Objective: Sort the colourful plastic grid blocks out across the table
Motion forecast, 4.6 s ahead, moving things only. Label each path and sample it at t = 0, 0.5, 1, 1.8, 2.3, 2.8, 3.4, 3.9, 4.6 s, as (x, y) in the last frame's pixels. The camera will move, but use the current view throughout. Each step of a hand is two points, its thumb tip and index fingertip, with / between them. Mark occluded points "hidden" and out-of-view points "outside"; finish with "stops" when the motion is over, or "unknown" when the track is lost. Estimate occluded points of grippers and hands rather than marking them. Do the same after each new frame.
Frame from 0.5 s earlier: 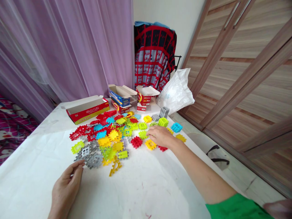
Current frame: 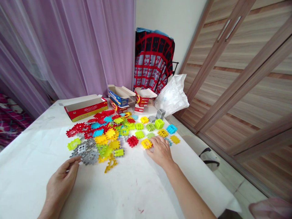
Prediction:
right hand: (148, 148)/(149, 141) (149, 148)/(149, 144) (148, 148)/(149, 144) (150, 145)/(151, 142) (158, 141)/(155, 140) (163, 141)/(161, 138) (151, 145)/(150, 140) (144, 148)/(149, 140) (161, 145)/(162, 142)

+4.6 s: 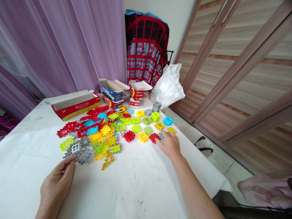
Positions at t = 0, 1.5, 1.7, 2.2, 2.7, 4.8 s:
right hand: (157, 138)/(159, 135) (156, 143)/(159, 139) (156, 143)/(159, 139) (157, 144)/(160, 139) (157, 144)/(160, 140) (168, 140)/(164, 136)

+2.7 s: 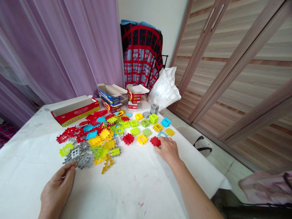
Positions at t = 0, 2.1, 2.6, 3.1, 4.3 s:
right hand: (156, 146)/(159, 142) (167, 141)/(163, 137) (166, 141)/(163, 138) (167, 139)/(164, 139) (135, 150)/(131, 147)

